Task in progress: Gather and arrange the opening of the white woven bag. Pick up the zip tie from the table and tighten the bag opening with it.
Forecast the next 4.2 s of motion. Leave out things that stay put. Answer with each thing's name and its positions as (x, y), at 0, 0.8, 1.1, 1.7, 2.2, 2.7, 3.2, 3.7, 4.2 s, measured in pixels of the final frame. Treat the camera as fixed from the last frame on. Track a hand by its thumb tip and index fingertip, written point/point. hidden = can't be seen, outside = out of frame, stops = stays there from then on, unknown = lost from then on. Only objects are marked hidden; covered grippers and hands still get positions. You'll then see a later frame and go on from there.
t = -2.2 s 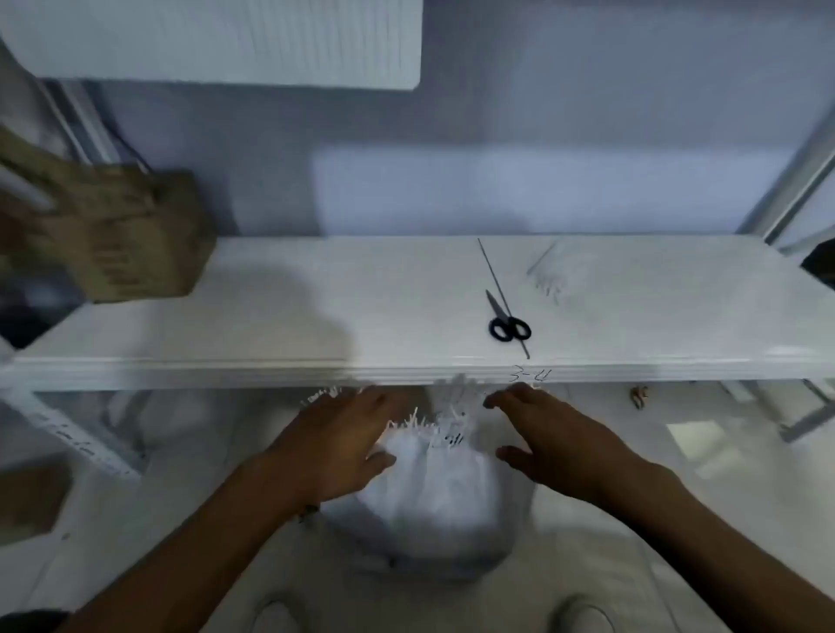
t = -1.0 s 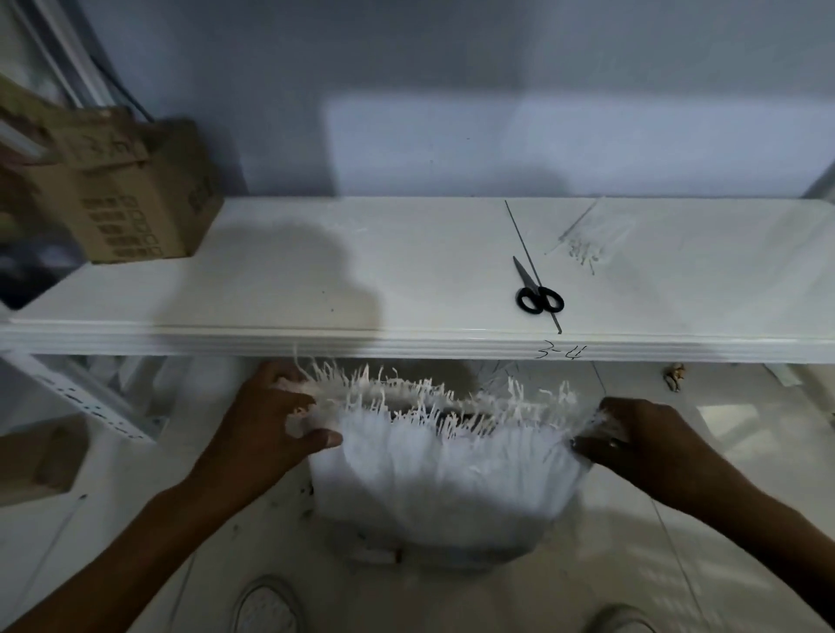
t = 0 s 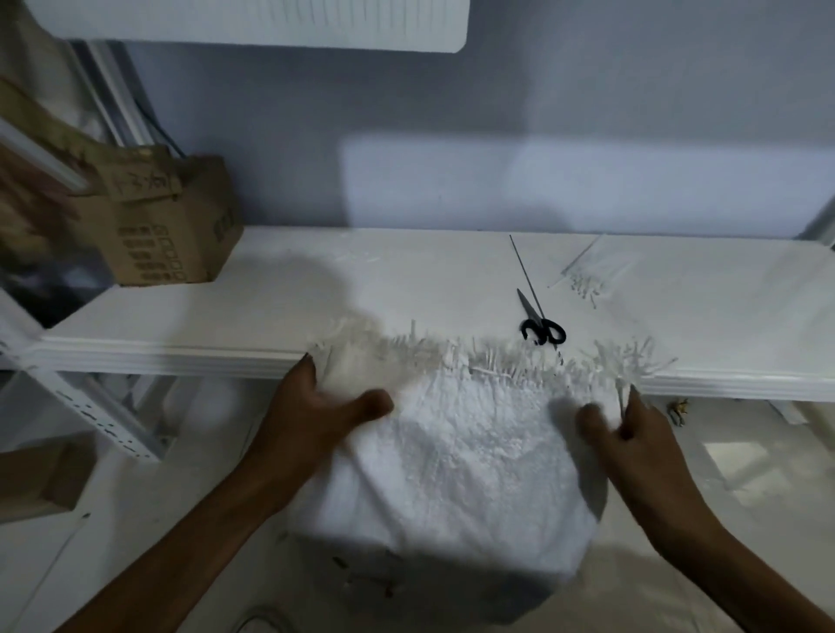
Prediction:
white woven bag: (450, 476) (486, 446) (484, 520) (461, 506) (469, 493) (527, 477) (514, 480) (486, 418) (490, 412)
left hand: (387, 390)/(364, 364) (393, 294)/(389, 347) (524, 341)/(441, 324) (458, 360)/(495, 348) (574, 341)/(553, 318) (557, 369)/(542, 360) (475, 332)/(478, 333) (472, 341)/(456, 338) (471, 350)/(451, 341)
right hand: (567, 408)/(566, 416) (608, 320)/(590, 350) (624, 322)/(569, 356) (518, 377)/(510, 337) (581, 288)/(528, 276) (709, 308)/(561, 303) (552, 283)/(501, 328) (597, 312)/(605, 309) (590, 302)/(597, 308)

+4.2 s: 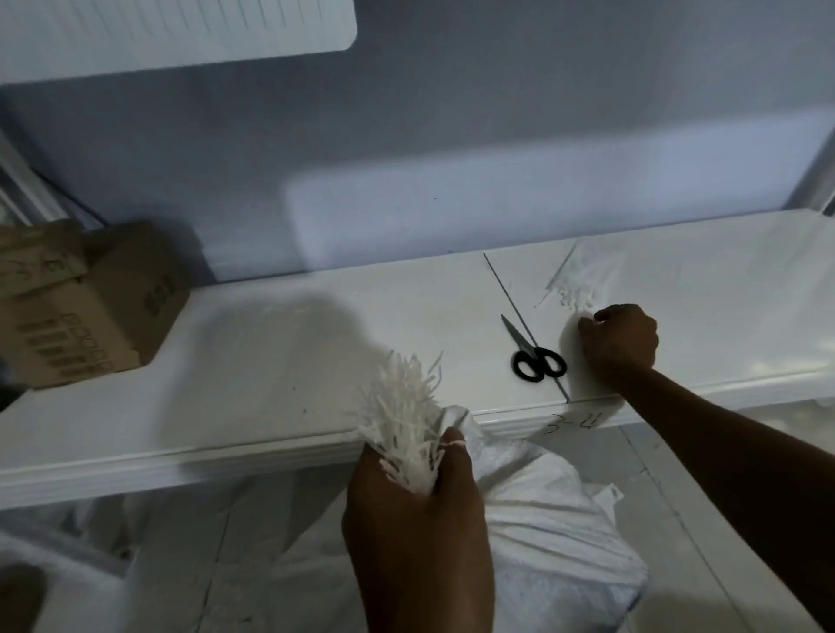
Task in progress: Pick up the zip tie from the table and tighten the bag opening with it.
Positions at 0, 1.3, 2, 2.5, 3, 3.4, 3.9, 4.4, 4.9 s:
white woven bag: (489, 529) outside outside outside outside outside outside outside outside
white zip tie: hidden (551, 503) (499, 589) (517, 597) (507, 628) outside outside outside outside
left hand: (452, 428)/(425, 418) (482, 515)/(467, 534) (497, 566)/(487, 575) (515, 594)/(486, 581) outside/(443, 567) outside outside (389, 618)/(402, 587) outside
right hand: (587, 321)/(596, 325) (635, 493)/(605, 517) (532, 592)/(525, 632) outside (521, 627)/(506, 611) outside/(517, 632) outside outside outside

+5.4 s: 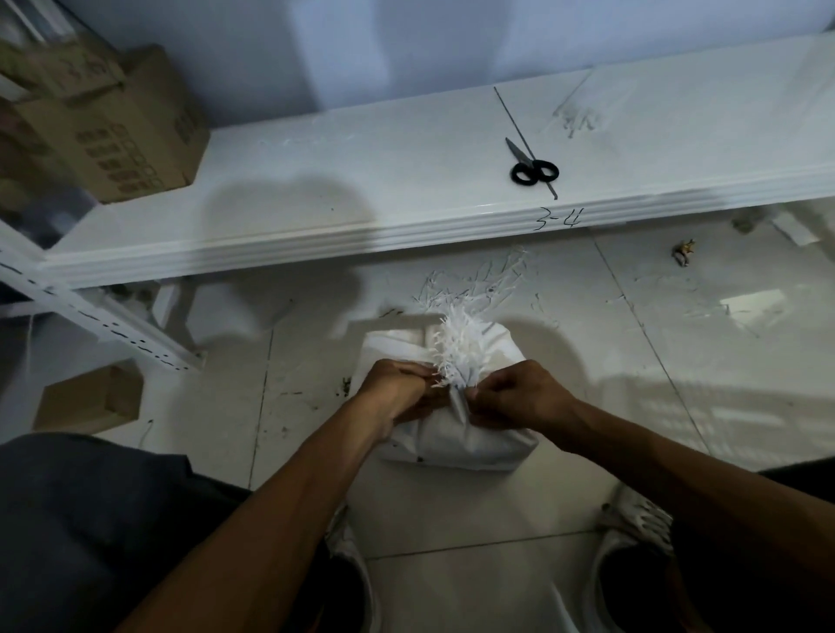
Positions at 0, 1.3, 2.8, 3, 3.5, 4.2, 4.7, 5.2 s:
white zip tie: (457, 389) (457, 390) (450, 383) (451, 383) (453, 382) (455, 378) (456, 381) (471, 369)
left hand: (453, 386)/(452, 375) (452, 387)/(454, 378) (466, 385)/(448, 373) (467, 385)/(453, 376) (452, 390)/(444, 371) (453, 385)/(444, 370) (445, 381)/(432, 361) (473, 372)/(455, 351)
right hand: (467, 395)/(475, 407) (457, 391)/(452, 397) (462, 392)/(463, 407) (452, 394)/(461, 407) (461, 405)/(467, 420) (461, 391)/(462, 401) (461, 402)/(476, 421) (507, 320)/(507, 349)

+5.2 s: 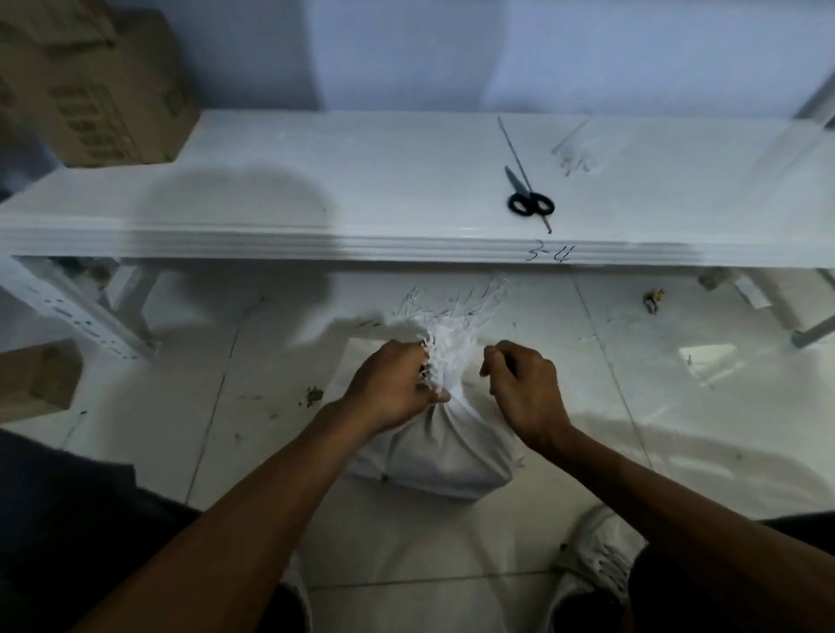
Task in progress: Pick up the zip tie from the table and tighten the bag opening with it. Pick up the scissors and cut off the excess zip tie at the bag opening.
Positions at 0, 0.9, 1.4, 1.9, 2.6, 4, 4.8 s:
white woven bag: (433, 424) (449, 333) (460, 338) (407, 344) (364, 361) (367, 381) (382, 374)
black-handled scissors: (526, 197) (525, 179) (509, 191) (527, 129) (463, 262) (444, 274) (456, 262)
white zip tie: (450, 393) (464, 271) (474, 267) (434, 239) (386, 170) (412, 219) (421, 210)
left hand: (452, 397)/(436, 372) (467, 247)/(463, 237) (485, 234)/(473, 220) (452, 204)/(417, 239) (399, 111)/(376, 153) (411, 173)/(393, 193) (413, 174)/(390, 189)
right hand: (493, 347)/(489, 377) (514, 200)/(505, 203) (515, 202)/(534, 200) (516, 132)/(509, 180) (441, 287)/(473, 325) (425, 295)/(470, 339) (429, 277)/(440, 339)

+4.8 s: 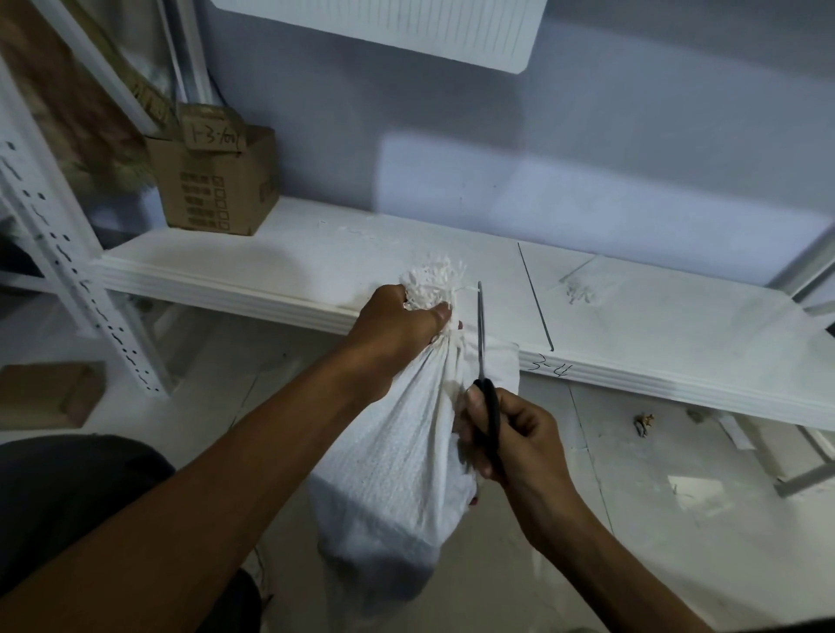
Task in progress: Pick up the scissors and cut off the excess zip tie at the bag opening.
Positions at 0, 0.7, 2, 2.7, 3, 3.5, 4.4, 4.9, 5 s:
white woven bag: (402, 450) (385, 436) (389, 429) (387, 442) (393, 442) (395, 430) (392, 446) (402, 460) (404, 468)
black-handled scissors: (483, 376) (508, 378) (575, 401) (491, 391) (526, 380) (650, 341) (497, 397) (504, 383) (503, 384)
white zip tie: (455, 325) hidden hidden hidden hidden (432, 345) (453, 338) (469, 360) (469, 363)
left hand: (456, 301)/(433, 303) (454, 354)/(432, 313) (444, 287)/(418, 325) (469, 322)/(433, 337) (468, 314)/(441, 343) (458, 282)/(446, 322) (454, 287)/(444, 310) (477, 303)/(473, 337) (484, 308)/(478, 333)
right hand: (463, 385)/(459, 430) (490, 391)/(471, 407) (599, 377)/(539, 410) (491, 386)/(473, 435) (523, 381)/(496, 423) (667, 331)/(608, 370) (511, 400)/(469, 471) (529, 383)/(470, 443) (537, 391)/(467, 443)

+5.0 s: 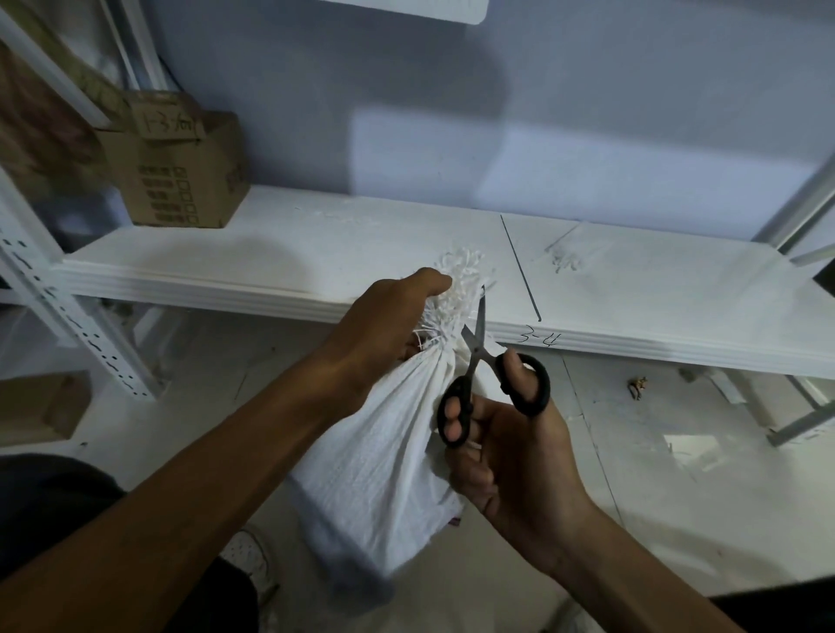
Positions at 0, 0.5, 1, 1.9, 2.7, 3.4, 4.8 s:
white woven bag: (388, 450) (381, 432) (366, 411) (376, 417) (383, 423) (371, 419) (373, 418)
black-handled scissors: (479, 355) (502, 356) (539, 332) (496, 353) (529, 336) (527, 353) (510, 368)
white zip tie: (447, 338) (436, 334) (449, 311) (471, 318) hidden hidden hidden
left hand: (457, 278)/(455, 307) (445, 271)/(437, 305) (441, 308)/(418, 287) (464, 323)/(426, 276) (442, 355)/(432, 215) (410, 371)/(423, 197) (411, 381)/(427, 215)
right hand: (512, 359)/(447, 419) (507, 355)/(487, 395) (558, 329)/(508, 384) (490, 363)/(481, 414) (520, 355)/(520, 398) (515, 396)/(536, 412) (494, 402)/(556, 426)

